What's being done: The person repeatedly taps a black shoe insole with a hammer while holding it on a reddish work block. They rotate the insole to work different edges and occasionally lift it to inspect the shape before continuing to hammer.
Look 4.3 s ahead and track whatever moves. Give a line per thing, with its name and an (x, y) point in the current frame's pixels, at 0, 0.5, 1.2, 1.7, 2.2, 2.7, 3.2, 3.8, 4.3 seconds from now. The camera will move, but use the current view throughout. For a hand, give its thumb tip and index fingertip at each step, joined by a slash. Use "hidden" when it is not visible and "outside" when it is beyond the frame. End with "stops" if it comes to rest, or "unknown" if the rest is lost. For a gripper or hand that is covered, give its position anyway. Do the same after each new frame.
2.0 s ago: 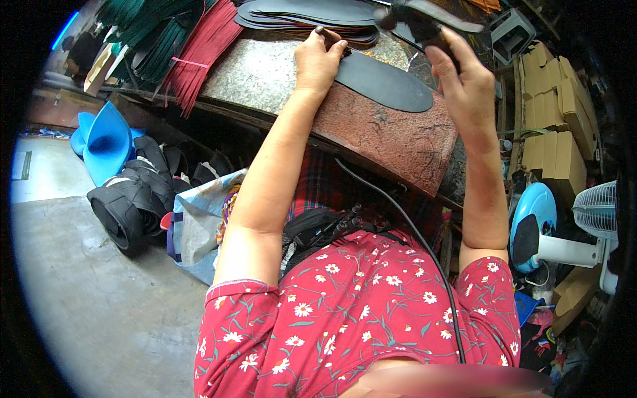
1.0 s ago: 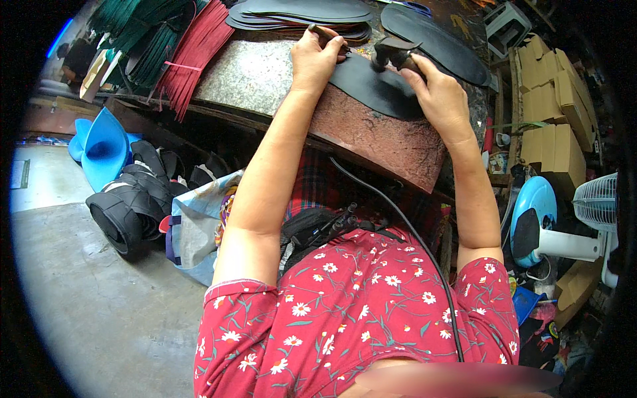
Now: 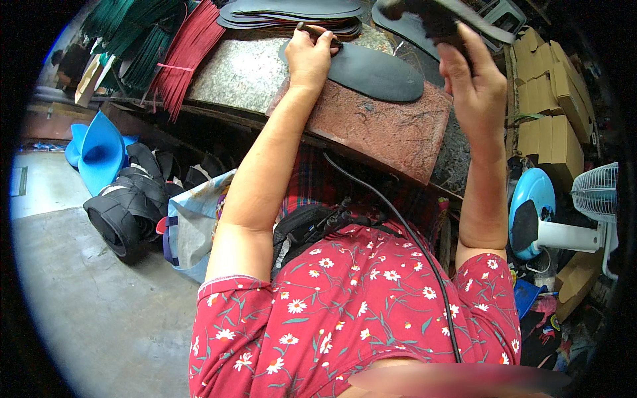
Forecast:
claw hammer: (440, 22) (402, 49) (429, 23) (441, 25) (407, 55) (404, 55) outside (415, 9) (403, 51)
metal hole punch: (315, 34) (326, 33) (333, 34) (338, 35) (316, 27) (303, 35) (313, 33) stops
left hand: (328, 31)/(327, 32) (339, 37)/(333, 34) (349, 39)/(341, 38) (355, 39)/(349, 37) (329, 23)/(328, 22) (318, 33)/(313, 34) (328, 35)/(319, 30) (331, 36)/(321, 31) (325, 31)/(323, 30)
right hand: (442, 52)/(445, 26) (405, 63)/(413, 49) (433, 53)/(434, 34) (444, 54)/(449, 40) (408, 70)/(418, 59) (410, 66)/(417, 58) (430, 16)/outside (420, 38)/(422, 21) (410, 62)/(418, 55)

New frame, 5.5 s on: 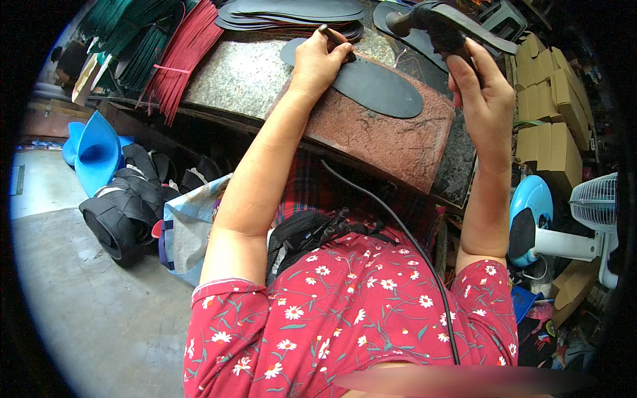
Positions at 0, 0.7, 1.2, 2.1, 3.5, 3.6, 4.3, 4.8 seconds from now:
claw hammer: (446, 33) (467, 32) (409, 62) (404, 59) (408, 43) (416, 27) (417, 34) (414, 19)
metal hole punch: (333, 39) (329, 38) (338, 40) (310, 37) (326, 38) (330, 38) (327, 39) (336, 40)
left hand: (347, 44)/(341, 40) (343, 37)/(341, 37) (354, 46)/(347, 43) (325, 36)/(322, 36) (340, 40)/(335, 40) (343, 43)/(336, 40) (340, 39)/(336, 39) (351, 46)/(343, 41)
right hand: (456, 60)/(454, 36) (468, 65)/(470, 41) (413, 75)/(421, 66) (409, 70)/(417, 64) (415, 60)/(419, 53) (426, 55)/(426, 40) (420, 54)/(424, 44) (430, 45)/(430, 33)

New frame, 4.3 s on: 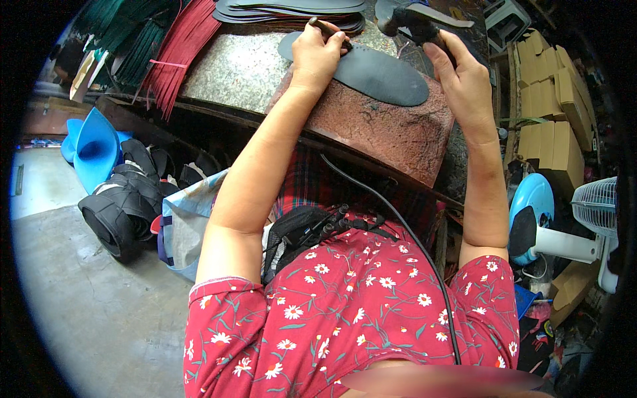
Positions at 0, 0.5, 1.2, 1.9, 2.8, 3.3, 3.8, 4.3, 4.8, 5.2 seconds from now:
claw hammer: (421, 27) (418, 12) (408, 45) (405, 45) (426, 15) (405, 47) outside (407, 33) (408, 46) (419, 20)
metal hole punch: (327, 31) (337, 32) (313, 28) (312, 28) (333, 30) (306, 24) (325, 29) stops
left hand: (341, 31)/(337, 31) (353, 38)/(344, 34) (327, 28)/(324, 27) (330, 27)/(327, 28) (348, 36)/(342, 32) (325, 22)/(324, 22) (341, 36)/(331, 30) (342, 35)/(335, 33) (337, 27)/(334, 27) (335, 33)/(328, 33)
right hand: (423, 48)/(428, 38) (435, 39)/(435, 26) (412, 59)/(419, 52) (410, 58)/(417, 52) (436, 44)/(437, 26) (413, 61)/(420, 55) (457, 22)/outside (420, 49)/(424, 42) (414, 59)/(422, 54) (431, 42)/(430, 31)

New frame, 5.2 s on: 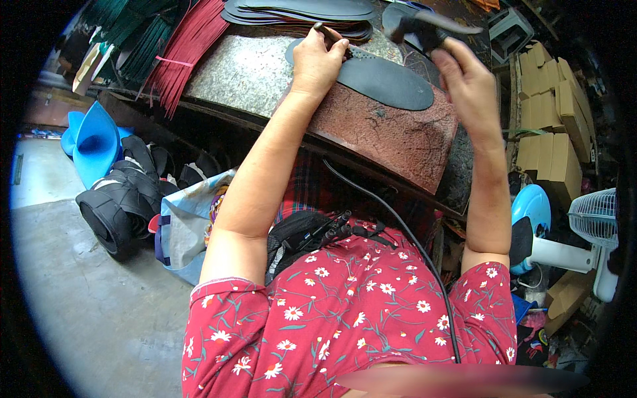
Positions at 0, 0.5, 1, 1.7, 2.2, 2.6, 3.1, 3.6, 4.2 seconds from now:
claw hammer: (429, 33) (478, 84) (481, 122) (481, 122) (481, 122) (481, 122) (481, 122) (475, 122) (435, 9)
metal hole punch: (329, 36) (328, 35) (328, 35) (323, 33) (316, 42) (248, 44) (294, 46) (294, 37) (336, 29)
black shoe insole: (362, 74) (362, 74) (357, 67) outside (306, 4) stops
black shoe insole: (444, 42) (444, 42) (444, 42) (444, 42) (441, 44) (352, 73) (344, 74) (355, 80) (355, 80)
left hand: (342, 40)/(336, 40) (343, 39)/(338, 37) (340, 38)/(334, 36) (340, 35)/(330, 33) (329, 43)/(321, 43) (259, 33)/(255, 35) (308, 42)/(306, 42) (310, 37)/(305, 36) (339, 39)/(328, 32)
right hand: (438, 54)/(437, 43) (468, 101)/(478, 90) (384, 106)/(380, 60) (345, 15)/outside (458, 73)/(464, 45) (399, 105)/(398, 74) (371, 108)/(366, 76) (475, 130)/(486, 115) (417, 37)/(420, 21)

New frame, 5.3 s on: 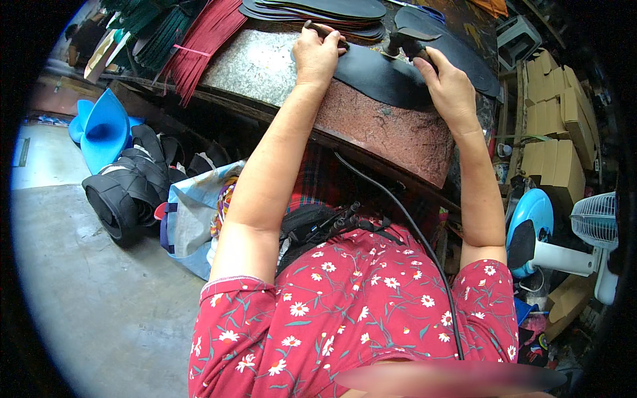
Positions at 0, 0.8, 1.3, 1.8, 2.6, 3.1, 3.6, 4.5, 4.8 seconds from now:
claw hammer: (412, 46) (475, 16) (422, 36) (435, 49) (481, 37) (413, 60) outside (409, 47) (440, 19)
metal hole punch: (322, 32) (348, 32) (342, 35) (343, 36) (377, 44) (312, 25) (321, 31) (350, 33) (333, 32)
left hand: (335, 30)/(334, 32) (361, 42)/(352, 35) (354, 38)/(350, 36) (355, 35)/(354, 37) (382, 54)/(375, 45) (329, 27)/(325, 25) (335, 34)/(328, 32) (353, 39)/(345, 33) (347, 35)/(343, 33)
right hand: (416, 59)/(422, 51) (454, 35)/(456, 13) (428, 54)/(431, 46) (439, 62)/(446, 53) (460, 58)/(463, 37) (417, 73)/(425, 67) (444, 23)/(442, 1) (413, 55)/(420, 46) (450, 43)/(449, 28)

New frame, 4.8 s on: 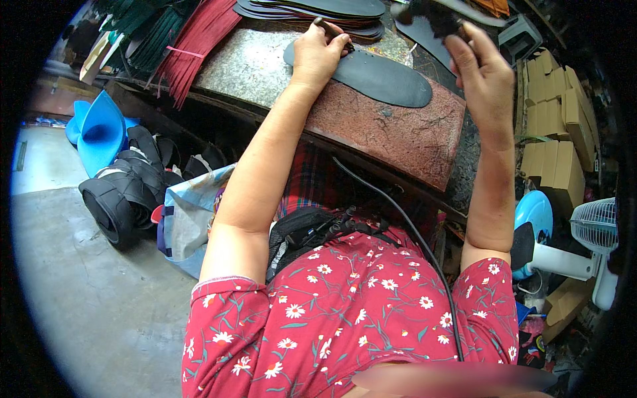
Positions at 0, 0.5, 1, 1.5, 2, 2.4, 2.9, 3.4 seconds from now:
claw hammer: (443, 19) (433, 39) (431, 44) (423, 37) (410, 50) (382, 21) (400, 26) (427, 6)
metal hole punch: (330, 31) (332, 30) (334, 31) (370, 38) (312, 32) (347, 29) (319, 31) (330, 31)
left hand: (345, 34)/(341, 32) (346, 32)/(345, 33) (357, 35)/(353, 34) (375, 48)/(364, 38) (328, 34)/(323, 34) (351, 41)/(339, 35) (332, 32)/(329, 32) (345, 36)/(336, 33)
right hand: (452, 45)/(452, 28) (441, 55)/(445, 46) (432, 60)/(438, 52) (422, 55)/(429, 47) (416, 60)/(423, 55) (408, 33)/(413, 19) (403, 44)/(411, 38) (429, 26)/(428, 10)

